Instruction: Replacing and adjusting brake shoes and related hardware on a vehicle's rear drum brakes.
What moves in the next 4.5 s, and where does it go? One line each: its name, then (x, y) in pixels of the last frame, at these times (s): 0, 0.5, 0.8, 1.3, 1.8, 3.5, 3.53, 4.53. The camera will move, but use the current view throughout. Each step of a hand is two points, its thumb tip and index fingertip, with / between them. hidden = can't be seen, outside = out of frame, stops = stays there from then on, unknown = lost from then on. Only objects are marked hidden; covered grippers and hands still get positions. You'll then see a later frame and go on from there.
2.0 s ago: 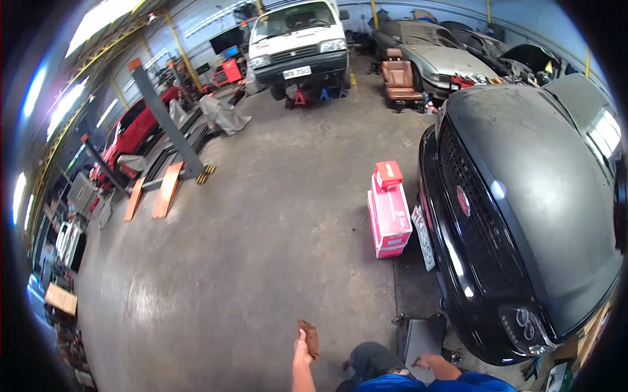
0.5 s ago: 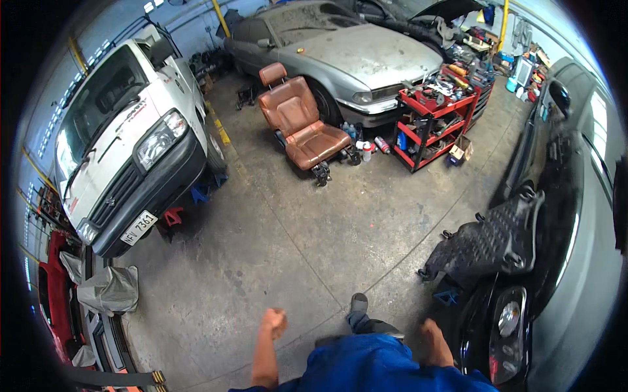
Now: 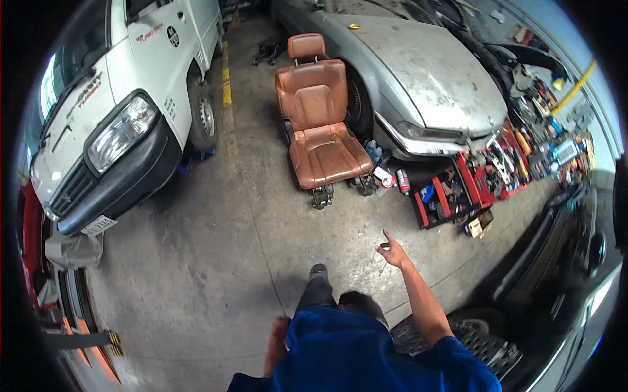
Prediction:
brown rag: (286, 328) (327, 265) (376, 308) (404, 283) hidden outside outside hidden
black and blue spray can: hidden hidden (396, 171) hidden hidden outside outside hidden
left hand: (284, 310)/(284, 312) (308, 268)/(310, 271) (379, 301)/(376, 307) (391, 268)/(390, 278) (332, 330)/(336, 328) outside outside unknown
right hand: (374, 248)/(384, 230) (385, 198)/(388, 183) (393, 175)/(398, 165) (394, 157)/(396, 148) (284, 268)/(266, 265) outside outside unknown

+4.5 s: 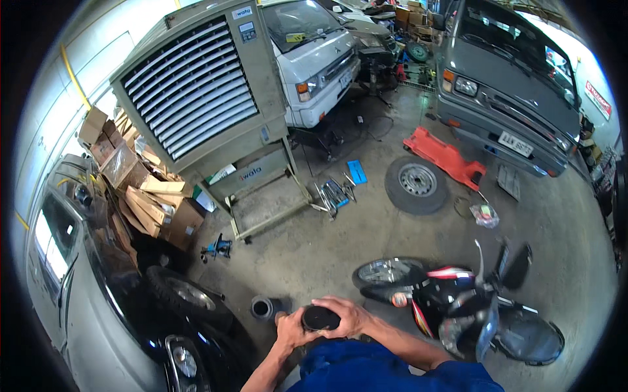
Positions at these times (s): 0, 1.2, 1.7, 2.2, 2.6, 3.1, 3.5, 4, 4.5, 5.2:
brown rag: (281, 318) hidden hidden hidden hidden (402, 51) (405, 49) (409, 47) (413, 61) (419, 79)
black and blue spray can: (319, 319) (330, 158) (370, 96) (401, 68) (410, 58) (412, 51) (420, 49) (422, 53) (429, 61) (428, 63)
black spray can cap: (318, 317) (332, 151) (372, 89) (395, 62) (405, 52) (403, 46) hidden hidden hidden (430, 73)
left hand: (322, 329)/(310, 309) (341, 160)/(334, 164) (374, 95)/(368, 97) (400, 64)/(396, 68) (408, 53)/(405, 55) (401, 47)/(403, 51) (407, 49)/(405, 50) (415, 48)/(412, 49) (419, 63)/(418, 64) (423, 80)/(423, 81)
right hand: (322, 329)/(317, 298) (423, 147)/(426, 150) (419, 131)/(422, 134) (417, 80)/(420, 81) (408, 59)/(409, 58) (412, 52)/(414, 50) (419, 49)/(422, 49) (422, 53)/(424, 53) (427, 62)/(430, 62) (427, 63)/(432, 63)

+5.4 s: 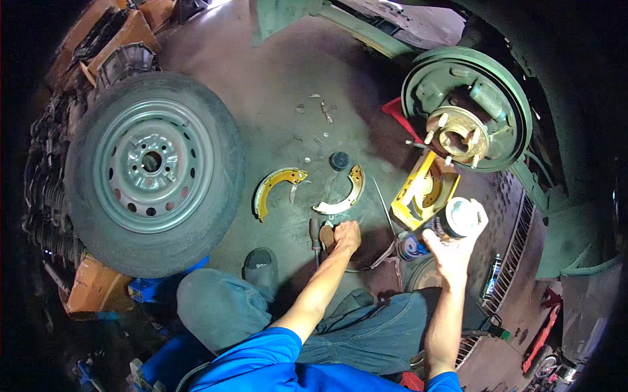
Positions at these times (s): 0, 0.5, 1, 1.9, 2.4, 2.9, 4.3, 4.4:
brown rag: (328, 236) (354, 246) (373, 269) (395, 290) (396, 316) (386, 315) (395, 310) (395, 311)
black and blue spray can: (442, 227) (496, 303) (398, 337) (442, 340) (408, 366) (397, 352) (409, 346) (410, 348)
silver parking brake lever: (367, 223) (393, 231) (399, 264) (425, 286) (419, 319) (410, 317) (421, 312) (421, 314)
left hand: (353, 233)/(351, 231) (382, 242)/(379, 236) (389, 271)/(390, 266) (416, 294)/(416, 291) (412, 321)/(414, 317) (401, 319)/(401, 315) (411, 313)/(413, 309) (411, 314)/(413, 310)
right hand: (420, 233)/(470, 200) (496, 298)/(521, 311) (406, 321)/(415, 319) (442, 331)/(458, 334) (399, 352)/(414, 364) (387, 338)/(405, 341) (392, 333)/(411, 331) (395, 333)/(414, 332)

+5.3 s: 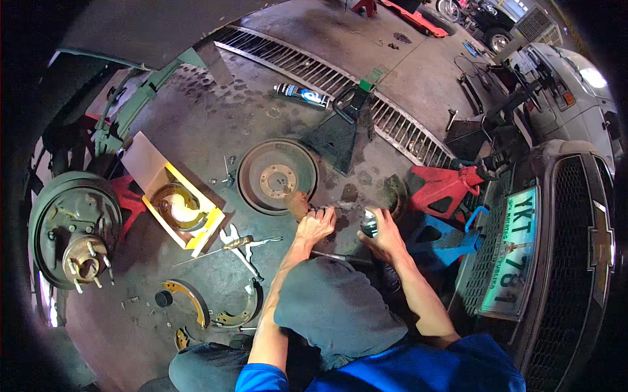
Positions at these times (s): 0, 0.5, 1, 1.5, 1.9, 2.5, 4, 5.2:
brown rag: (298, 206) (309, 206) (314, 210) (273, 215) (252, 219) (232, 242) (197, 270) (193, 276)
black and blue spray can: (379, 248) (372, 250) (366, 248) (375, 188) (367, 195) stops
silver parking brake lever: (339, 212) (342, 212) (338, 213) (321, 211) (304, 204) (275, 212) (199, 285) (203, 270)
left hand: (327, 218)/(328, 209) (336, 222)/(336, 216) (338, 234)/(340, 227) (312, 225)/(315, 212) (290, 221)/(290, 206) (201, 237)/(210, 228) (168, 259)/(174, 254) (162, 263)/(175, 264)
right hand: (362, 233)/(370, 206) (356, 236)/(362, 210) (347, 236)/(350, 207) (376, 182)/(402, 165) (362, 189)/(361, 197) (297, 194)/(298, 191) (206, 294)/(212, 282) (212, 263)/(214, 262)

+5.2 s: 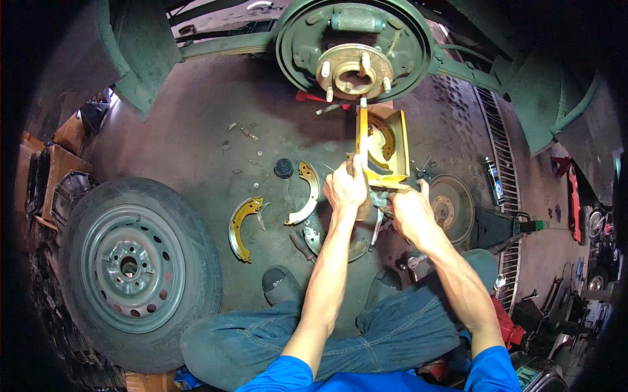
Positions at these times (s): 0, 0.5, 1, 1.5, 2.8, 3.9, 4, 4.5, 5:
brown rag: (359, 191) (338, 161) (342, 178) (368, 169) (390, 173) (421, 185) (431, 184) (424, 183) (423, 200)
silver parking brake lever: (379, 199) (371, 191) (361, 185) (377, 200) (389, 147) (433, 165) stops
left hand: (358, 156)/(351, 167) (327, 162)/(341, 162) (335, 170)/(349, 163) (362, 158)/(359, 155) (390, 171)/(378, 159) (418, 187)/(412, 182) (423, 188)/(415, 182) (426, 199)/(412, 170) (422, 208)/(419, 201)
right hand: (394, 204)/(395, 205) (390, 202)/(395, 198) (379, 204)/(380, 202) (384, 209)/(386, 203) (417, 147)/(425, 152) (432, 156)/(427, 152) (440, 158)/(434, 154) (434, 156)/(426, 152) (435, 160)/(429, 154)

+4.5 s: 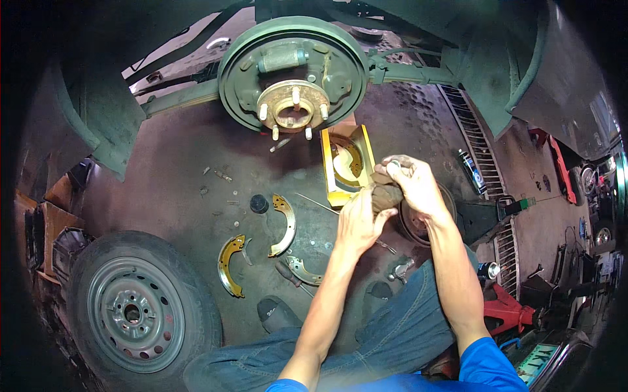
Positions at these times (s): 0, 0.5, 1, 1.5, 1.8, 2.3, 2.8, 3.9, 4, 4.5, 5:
brown rag: (386, 195) (388, 212) (332, 199) (333, 202) (331, 192) (293, 198) (298, 198) (313, 204) (313, 204) (258, 205) (247, 261)
silver parking brake lever: (391, 176) (391, 176) (392, 186) (376, 185) (379, 179) (348, 202) (351, 202) (364, 195) (358, 196) (344, 203) (287, 232)
left hand: (391, 210)/(371, 186) (388, 221)/(385, 214) (318, 193)/(339, 183) (303, 192)/(325, 188) (328, 188)/(333, 187) (279, 200)/(305, 182) (284, 195)/(294, 176) (327, 192)/(321, 182) (321, 192)/(324, 185) (272, 197)/(259, 204) (253, 251)/(249, 246)
right hand: (387, 169)/(380, 165) (389, 172)/(384, 166) (413, 154)/(408, 149) (399, 157)/(393, 149) (405, 153)/(396, 147) (398, 220)/(386, 199) (370, 215)/(363, 184) (378, 202)/(375, 182) (375, 203)/(371, 184) (355, 206)/(348, 191) (283, 229)/(284, 223)

